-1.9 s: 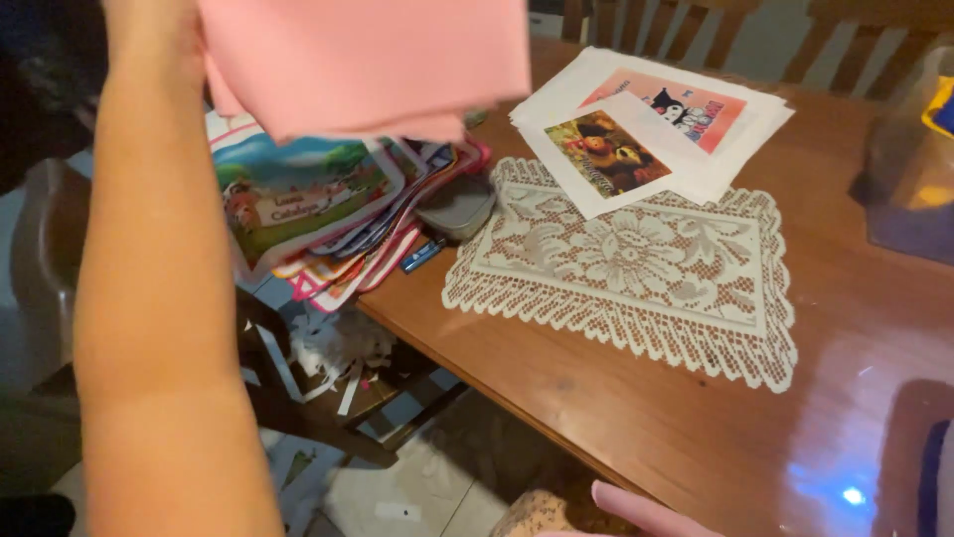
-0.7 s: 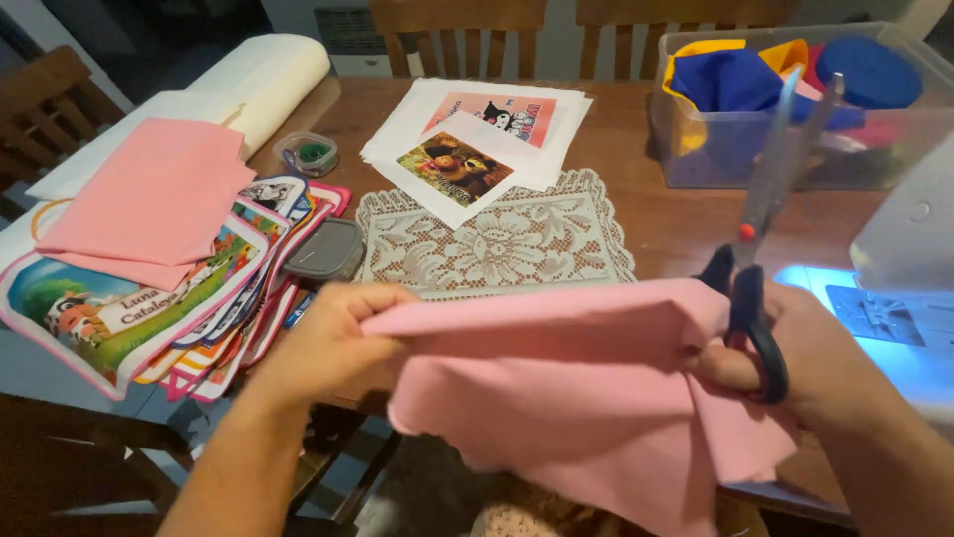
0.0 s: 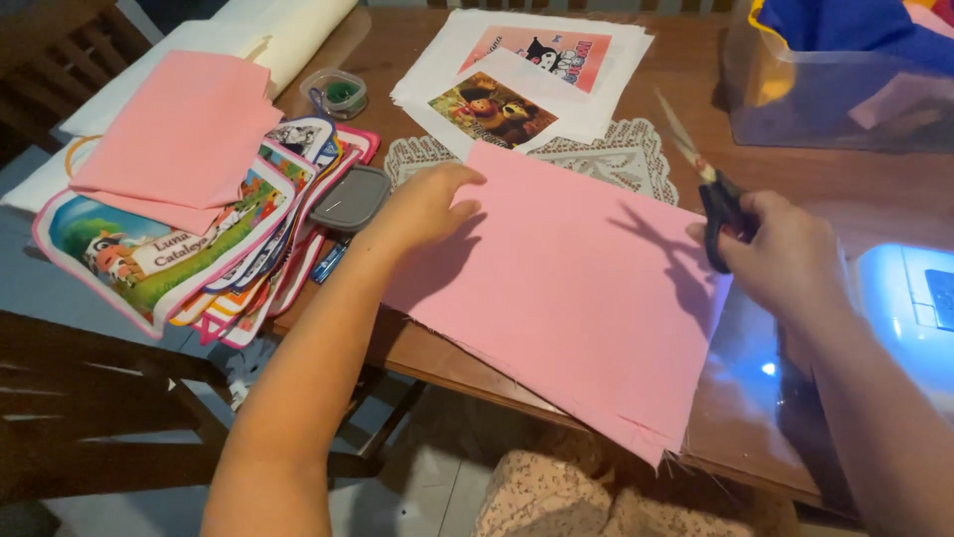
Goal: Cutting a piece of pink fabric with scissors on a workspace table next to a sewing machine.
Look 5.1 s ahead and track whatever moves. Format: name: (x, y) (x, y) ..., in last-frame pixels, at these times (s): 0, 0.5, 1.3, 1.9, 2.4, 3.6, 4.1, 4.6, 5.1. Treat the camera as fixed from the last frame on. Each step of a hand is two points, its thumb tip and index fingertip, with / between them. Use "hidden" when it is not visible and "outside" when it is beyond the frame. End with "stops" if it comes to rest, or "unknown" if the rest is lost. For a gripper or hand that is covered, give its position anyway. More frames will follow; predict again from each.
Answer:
rectangular folded pink fabric: (559, 291) (569, 280) (557, 283) (555, 285) (553, 281) (567, 300) (568, 295) (589, 306) (604, 297)
scissors with black and red handles: (711, 182) (643, 426) (637, 393) (631, 385) (609, 477) (627, 439) (634, 443) (777, 424) outside
left hand: (473, 204)/(482, 181) (392, 315)/(407, 289) (373, 266)/(387, 267) (373, 257)/(383, 259) (348, 270)/(358, 264) (492, 142)/(485, 126) (513, 134)/(516, 122) (688, 299)/(654, 232) (675, 355)/(695, 282)
right hand: (692, 226)/(728, 226) (716, 454)/(669, 411) (631, 421)/(644, 394) (662, 398)/(670, 386) (668, 438)/(639, 422) (658, 469)/(637, 442) (627, 452)/(650, 450) (696, 463)/(696, 429) outside

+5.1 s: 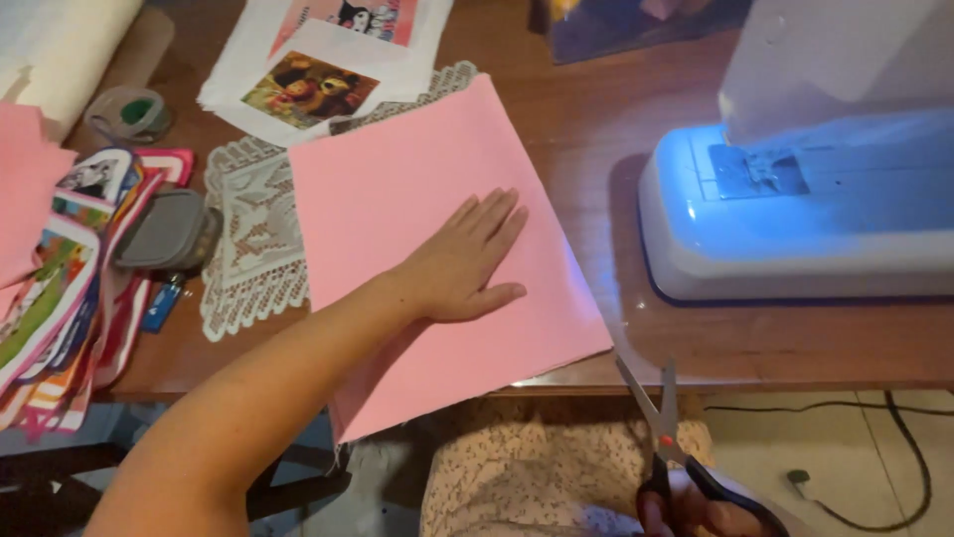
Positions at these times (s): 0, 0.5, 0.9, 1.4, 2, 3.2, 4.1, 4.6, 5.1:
rectangular folded pink fabric: (440, 254) (434, 250) (443, 250) (448, 258) (464, 257) (476, 260) (477, 257) (485, 269) (488, 273)
scissors with black and red handles: (666, 443) (634, 418) (626, 392) (621, 387) (616, 381) (614, 388) (622, 384) (617, 401) (610, 398)
left hand: (522, 290)/(525, 211) (577, 263)/(540, 224) (586, 277)/(549, 228) (589, 280)/(553, 229) (597, 291)/(561, 237) (606, 317)/(573, 258) (591, 272)/(570, 219) (605, 291)/(579, 236) (605, 311)/(589, 253)
right hand: (714, 505)/(649, 527) (684, 460)/(625, 513) (677, 420)/(627, 486) (663, 417)/(625, 480) (657, 411)/(615, 471) (641, 408)/(599, 467) (634, 399)/(611, 459) (629, 418)/(613, 476) (625, 428)/(606, 482)

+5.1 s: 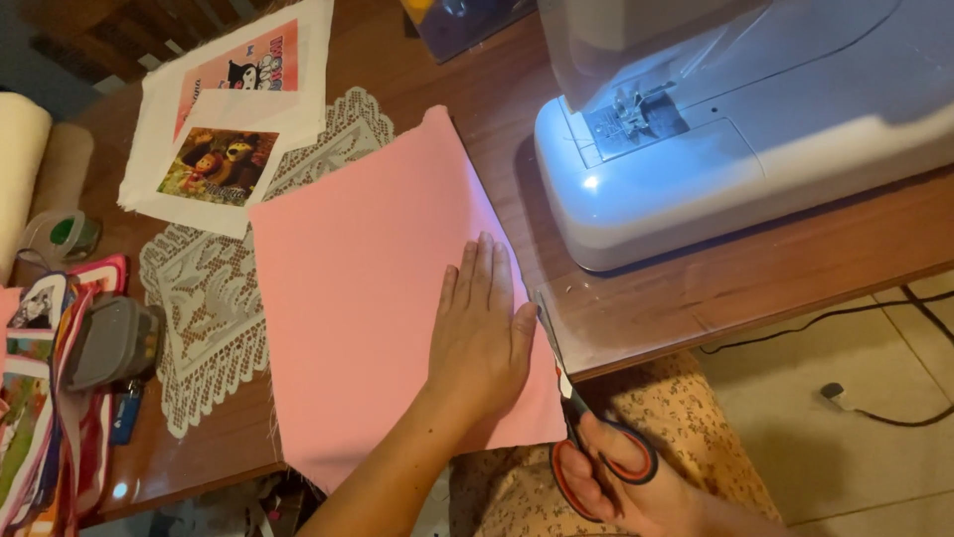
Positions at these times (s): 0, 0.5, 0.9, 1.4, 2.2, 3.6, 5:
rectangular folded pink fabric: (400, 298) (399, 300) (398, 300) (400, 299) (404, 303) (402, 306) (415, 325)
scissors with black and red handles: (565, 385) (561, 378) (562, 379) (562, 364) (562, 372) (562, 359) (572, 372)
left hand: (525, 302)/(500, 247) (538, 327)/(507, 265) (526, 308)/(506, 257) (507, 260)/(488, 211) (520, 284)/(504, 231) (520, 265)/(501, 215) (543, 315)/(524, 258)
right hand: (585, 412)/(580, 472) (592, 406)/(570, 472) (584, 406)/(574, 468) (581, 390)/(572, 449) (584, 393)/(568, 459) (596, 378)/(567, 447) (603, 396)/(572, 460)

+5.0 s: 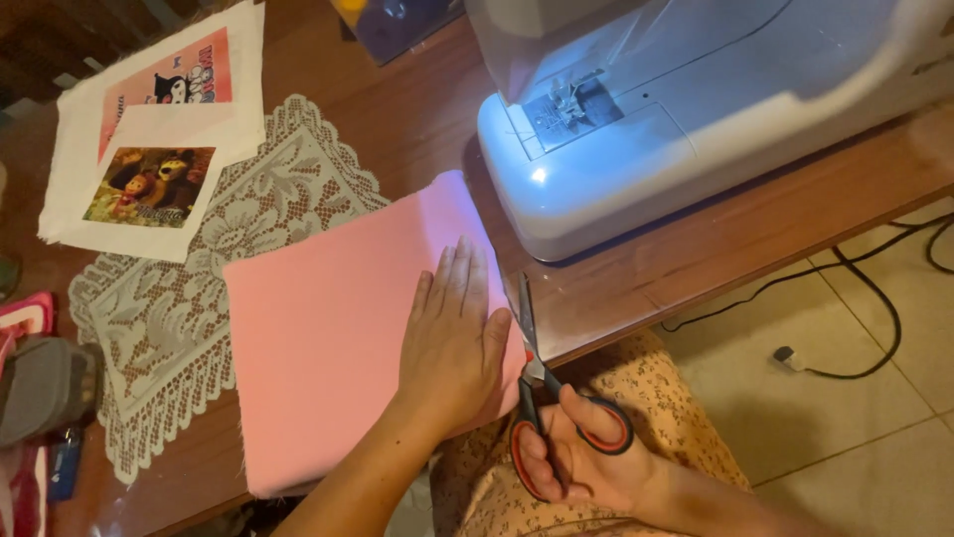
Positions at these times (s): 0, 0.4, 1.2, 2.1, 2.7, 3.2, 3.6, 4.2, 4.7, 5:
rectangular folded pink fabric: (370, 336) (363, 341) (372, 336) (377, 342) (372, 349) (373, 355) (371, 369) (370, 374) stops
left hand: (499, 311)/(477, 256) (493, 300)/(473, 249) (494, 273)/(474, 221) (507, 300)/(485, 242) (485, 273)/(468, 217) (492, 293)/(472, 235) (498, 313)/(476, 251) (502, 330)/(481, 264) (505, 344)/(487, 276) (508, 354)/(492, 283)
right hand: (566, 386)/(541, 454) (559, 411)/(552, 469) (561, 381)/(546, 448) (567, 383)/(544, 451) (563, 391)/(559, 454) (560, 390)/(554, 456) (559, 397)/(548, 461) (555, 378)/(536, 446) (549, 381)/(545, 442) (562, 369)/(535, 441)

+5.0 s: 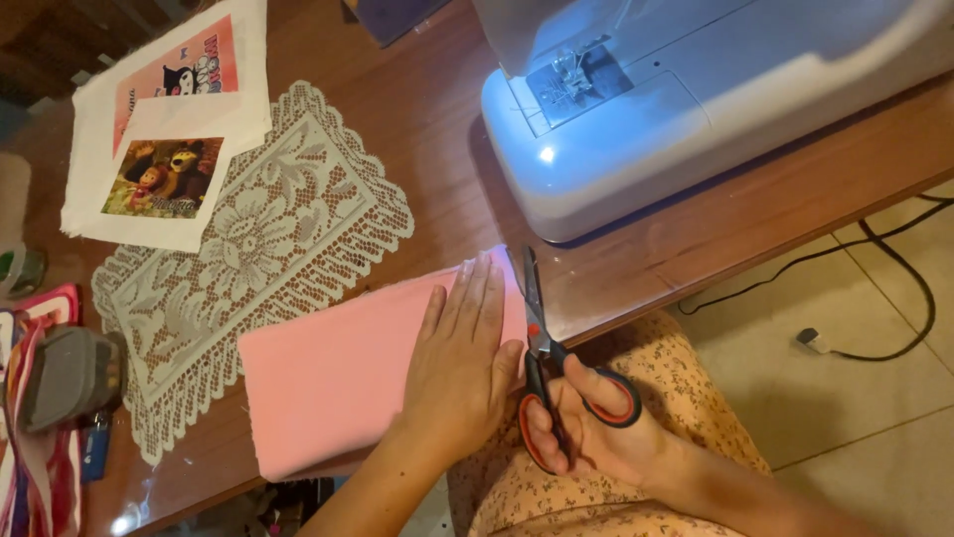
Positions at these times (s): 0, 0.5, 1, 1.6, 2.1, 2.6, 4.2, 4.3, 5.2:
rectangular folded pink fabric: (380, 365) (377, 369) (378, 372) (347, 367) (368, 321) (343, 322) (329, 287) (327, 294) (330, 296)
scissors with black and red handles: (538, 337) (533, 321) (533, 312) (530, 361) (617, 356) (656, 330) (576, 439) (571, 434) (537, 393)
left hand: (514, 340)/(498, 268) (514, 350)/(501, 279) (513, 358)/(504, 285) (456, 309)/(444, 248) (263, 196)/(219, 205) (365, 273)/(376, 226) (383, 239)/(366, 212) (412, 259)/(396, 222) (458, 307)/(436, 256)
right hand: (570, 354)/(544, 427) (556, 335)/(555, 404) (549, 335)/(571, 393) (552, 423)/(575, 447) (634, 425)/(633, 456) (652, 393)/(654, 433) (629, 467)/(608, 535) unknown

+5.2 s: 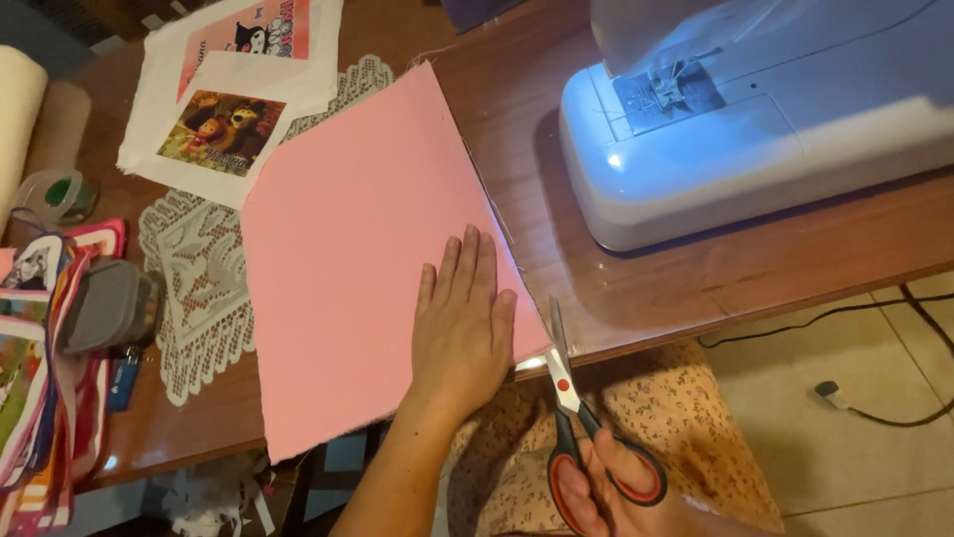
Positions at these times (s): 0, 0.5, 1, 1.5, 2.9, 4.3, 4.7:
rectangular folded pink fabric: (380, 261) (388, 263) (392, 261) (395, 263) (403, 269) (404, 273) (408, 276)
scissors with black and red handles: (565, 391) (557, 372) (558, 375) (557, 381) (558, 361) stops
left hand: (504, 292)/(487, 239) (506, 294)/(489, 240) (515, 307)/(497, 252) (521, 321)/(501, 262) (506, 264)/(495, 213) (525, 306)/(506, 247) (528, 323)/(513, 259)
right hand: (597, 423)/(575, 486) (591, 404)/(570, 467) (582, 410)/(571, 471) (569, 418)/(576, 474) (583, 388)/(566, 453) (576, 402)/(571, 460) (580, 396)/(570, 458)

